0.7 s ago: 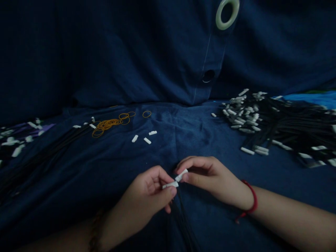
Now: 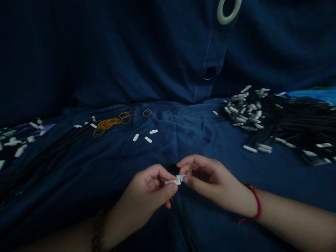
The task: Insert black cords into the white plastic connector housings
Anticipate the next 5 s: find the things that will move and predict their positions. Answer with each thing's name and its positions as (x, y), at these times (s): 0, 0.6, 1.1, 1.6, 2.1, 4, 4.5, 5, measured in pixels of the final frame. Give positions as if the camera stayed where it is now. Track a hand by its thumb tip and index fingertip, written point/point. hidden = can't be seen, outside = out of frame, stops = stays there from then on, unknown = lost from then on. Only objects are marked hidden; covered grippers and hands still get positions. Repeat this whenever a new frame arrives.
white plastic connector housing: (182, 178) (180, 182) (182, 184) (179, 183) (178, 183) (178, 181) (171, 170) (178, 193)
bundle of black cords with white end connector: (182, 217) (182, 220) (182, 220) (180, 221) (182, 221) (190, 237) (177, 239) outside
left hand: (179, 184)/(176, 182) (178, 185)/(174, 183) (180, 187)/(179, 176) (179, 189)/(178, 179) (179, 185)/(181, 173) (175, 183)/(175, 166) (170, 175)/(169, 160) (174, 202)/(172, 180)
right hand: (184, 179)/(177, 168) (185, 186)/(185, 182) (184, 190)/(183, 184) (183, 188)/(180, 185) (185, 181)/(183, 185) unknown

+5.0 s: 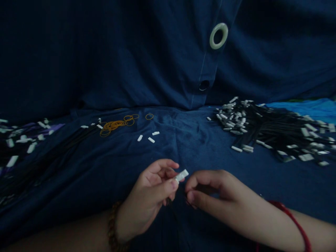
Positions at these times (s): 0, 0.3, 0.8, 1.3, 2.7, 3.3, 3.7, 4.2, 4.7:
white plastic connector housing: (182, 175) (185, 179) (182, 176) (180, 174) (176, 171) (177, 172) (181, 175) (182, 172) (182, 172)
bundle of black cords with white end connector: (176, 216) (178, 217) (177, 211) (180, 201) (173, 202) (175, 204) (178, 203) stops
left hand: (179, 181)/(177, 167) (181, 186)/(178, 174) (181, 179)/(183, 172) (180, 176)/(183, 172) (172, 177)/(174, 167) (176, 175)/(178, 170) (181, 179)/(185, 173) (179, 174)/(184, 170) (178, 175)/(182, 170)
right hand: (189, 195)/(187, 204) (192, 197)/(186, 204) (201, 194)/(190, 187) (283, 93)/(247, 109) (200, 180)/(203, 183) (196, 185)/(198, 189) (192, 180)/(188, 185) (192, 175)/(189, 177) (206, 201)/(200, 209)

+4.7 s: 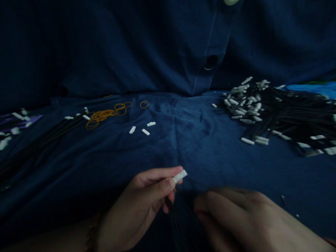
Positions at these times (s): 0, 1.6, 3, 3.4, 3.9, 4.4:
white plastic connector housing: (180, 176) (175, 173) (181, 183) (183, 186) (179, 178) (176, 174)
bundle of black cords with white end connector: (174, 217) (173, 221) (175, 226) (177, 227) (175, 221) (172, 219)
left hand: (175, 180)/(180, 173) (173, 177)/(178, 170) (177, 188)/(185, 180) (183, 192)/(188, 181) (175, 181)/(181, 175) (172, 177)/(176, 171)
right hand: (212, 217)/(204, 228) (228, 169)/(219, 173) (198, 194)/(210, 214) (194, 194)/(199, 211) (211, 183)/(206, 177) (206, 187)/(203, 189)

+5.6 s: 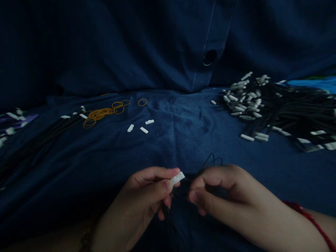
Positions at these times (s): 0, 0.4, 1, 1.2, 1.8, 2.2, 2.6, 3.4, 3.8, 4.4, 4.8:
white plastic connector housing: (177, 178) (172, 170) (172, 170) (173, 173) (175, 177) (175, 176) (175, 176) (181, 182) (176, 175) (173, 172) (173, 171)
bundle of black cords with white end connector: (172, 219) (171, 212) (172, 212) (170, 215) (169, 218) (168, 218) (169, 217) (174, 224) (171, 217) stops
left hand: (173, 182)/(175, 173) (170, 172)/(174, 167) (171, 173)/(176, 168) (172, 175)/(176, 170) (171, 180)/(175, 173) (171, 179)/(175, 172) (170, 180)/(175, 173) (177, 186)/(184, 181) (172, 177)/(177, 171) (169, 176)/(174, 168) (170, 174)/(175, 168)
right hand: (191, 193)/(192, 210) (216, 196)/(205, 212) (222, 180)/(220, 199) (191, 198)/(199, 217) (193, 199)/(203, 220) (192, 194)/(201, 215) (192, 194)/(204, 218) (191, 189)/(198, 209) (200, 181)/(197, 184) (202, 177)/(198, 166) (194, 212)/(188, 214)

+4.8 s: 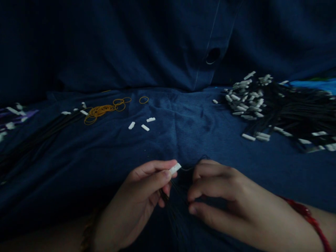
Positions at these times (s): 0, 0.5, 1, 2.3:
right hand: (195, 209)/(190, 211) (266, 144)/(240, 187) (230, 157)/(226, 173) (196, 186)/(204, 208)

